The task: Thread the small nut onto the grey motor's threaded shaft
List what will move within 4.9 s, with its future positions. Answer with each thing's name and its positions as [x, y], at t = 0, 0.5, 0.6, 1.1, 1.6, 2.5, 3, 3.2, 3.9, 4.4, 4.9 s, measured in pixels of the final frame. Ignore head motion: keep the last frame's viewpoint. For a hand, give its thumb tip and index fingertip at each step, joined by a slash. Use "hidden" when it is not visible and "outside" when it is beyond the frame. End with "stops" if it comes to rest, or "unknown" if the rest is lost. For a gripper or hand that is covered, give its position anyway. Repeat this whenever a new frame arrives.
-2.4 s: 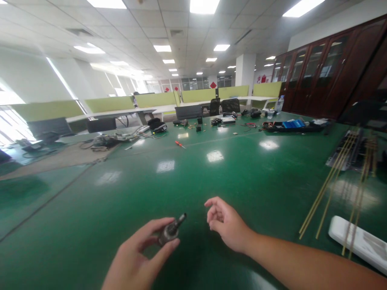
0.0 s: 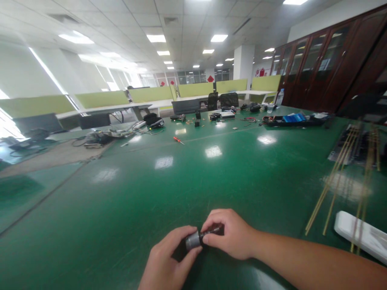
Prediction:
grey motor with threaded shaft: [194, 240] [193, 239] [193, 240] [192, 239] [190, 238] [189, 238] [188, 237] [187, 237] stops
left hand: [197, 244]/[196, 233] [196, 245]/[195, 232] [195, 244]/[195, 232] [194, 244]/[193, 231] [192, 244]/[192, 231] [191, 243]/[191, 231] [190, 243]/[189, 231] [189, 242]/[189, 230] [189, 242]/[188, 230] stops
right hand: [204, 241]/[202, 237] [204, 240]/[202, 237] [204, 240]/[202, 236] [205, 240]/[202, 236] [205, 238]/[202, 235] [206, 236]/[203, 233] [206, 235]/[203, 232] [206, 234]/[203, 231] [207, 233]/[204, 231] stops

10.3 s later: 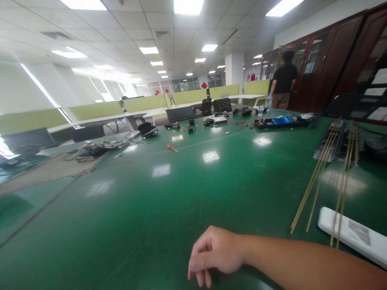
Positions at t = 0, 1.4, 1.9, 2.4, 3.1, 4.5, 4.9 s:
grey motor with threaded shaft: hidden hidden [178, 232] [185, 247] stops
right hand: [188, 268]/[194, 281] [188, 282]/[192, 281] [200, 240]/[194, 221] [201, 252]/[193, 238] [197, 248]/[195, 244] stops

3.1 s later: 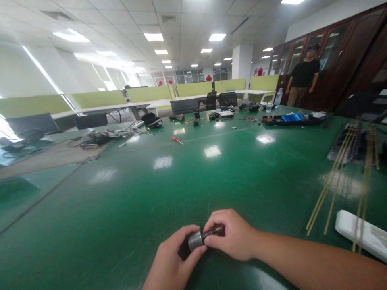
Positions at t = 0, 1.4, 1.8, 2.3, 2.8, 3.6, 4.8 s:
left hand: [201, 247]/[200, 233] [197, 245]/[196, 231] [196, 245]/[196, 231] [196, 246]/[196, 232] [196, 245]/[195, 230] [195, 243]/[194, 229] [192, 243]/[191, 230]

